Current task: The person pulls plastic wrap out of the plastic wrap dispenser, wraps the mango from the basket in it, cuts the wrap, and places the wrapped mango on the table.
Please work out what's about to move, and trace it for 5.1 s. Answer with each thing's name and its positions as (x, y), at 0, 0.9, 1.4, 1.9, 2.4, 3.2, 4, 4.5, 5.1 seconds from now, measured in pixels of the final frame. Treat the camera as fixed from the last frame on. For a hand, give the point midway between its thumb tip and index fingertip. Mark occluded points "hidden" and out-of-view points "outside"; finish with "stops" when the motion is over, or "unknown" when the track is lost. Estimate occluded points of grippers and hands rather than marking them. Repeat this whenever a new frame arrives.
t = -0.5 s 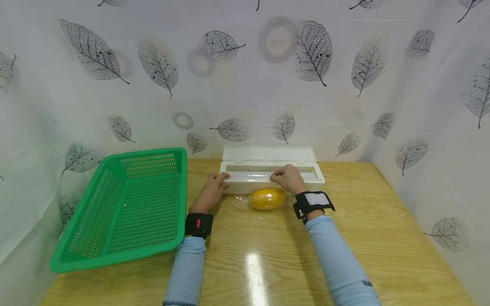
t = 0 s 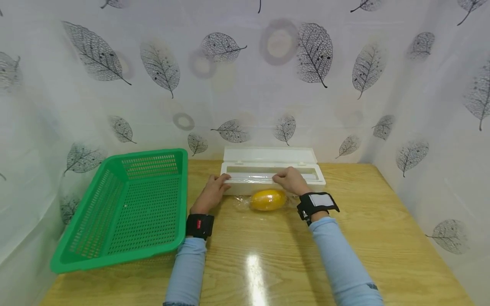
right hand: (274, 180) (275, 181) (275, 180) (279, 181) (280, 179) (283, 178) (287, 178) stops

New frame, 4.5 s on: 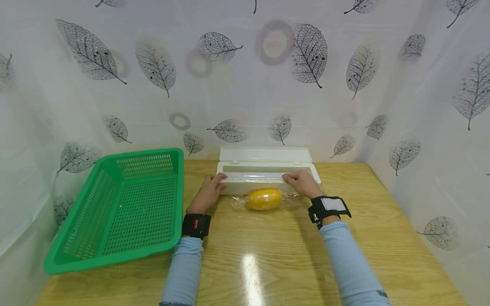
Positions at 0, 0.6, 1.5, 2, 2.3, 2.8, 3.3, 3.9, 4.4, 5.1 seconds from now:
right hand: (284, 177) (286, 177) (289, 177) (292, 182) (292, 182) (292, 178) stops

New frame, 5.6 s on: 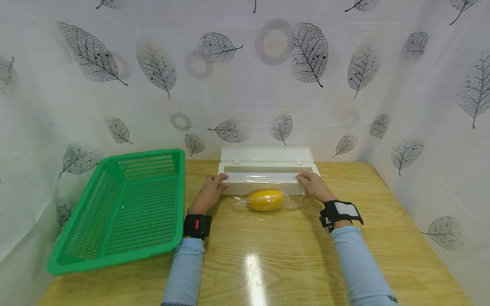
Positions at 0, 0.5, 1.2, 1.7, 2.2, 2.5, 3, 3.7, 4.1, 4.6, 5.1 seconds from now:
right hand: (297, 178) (298, 177) (299, 177) (300, 177) (300, 177) (301, 177) (304, 177) (306, 177) (309, 177) (311, 176) unknown

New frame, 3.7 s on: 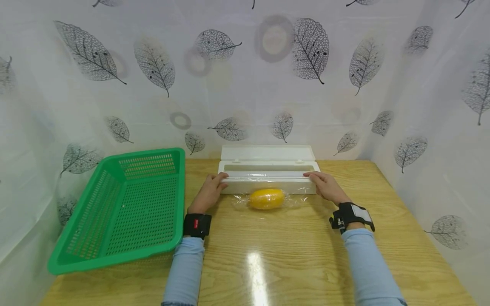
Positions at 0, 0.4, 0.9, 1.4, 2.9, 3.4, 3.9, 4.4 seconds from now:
left hand: (228, 181) (227, 181) (228, 178) (223, 173) (260, 194) (267, 203) stops

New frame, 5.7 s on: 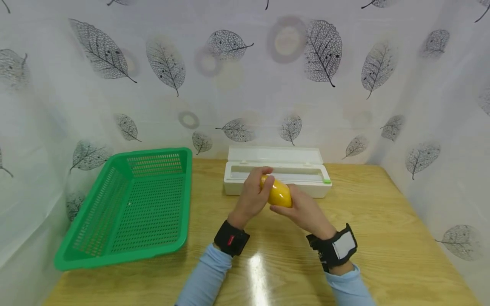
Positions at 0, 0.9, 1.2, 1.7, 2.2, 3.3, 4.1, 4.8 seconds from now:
yellow mango: (276, 192) (268, 198) (260, 191) (293, 204) (303, 201) (287, 188) (282, 200) (280, 208)
clear plastic wrap sheet: (276, 192) (270, 200) (261, 195) (293, 204) (303, 201) (287, 188) (282, 200) (280, 208)
left hand: (272, 175) (267, 183) (259, 180) (293, 208) (304, 214) (284, 184) (279, 199) (274, 209)
right hand: (273, 201) (265, 205) (273, 181) (301, 177) unknown

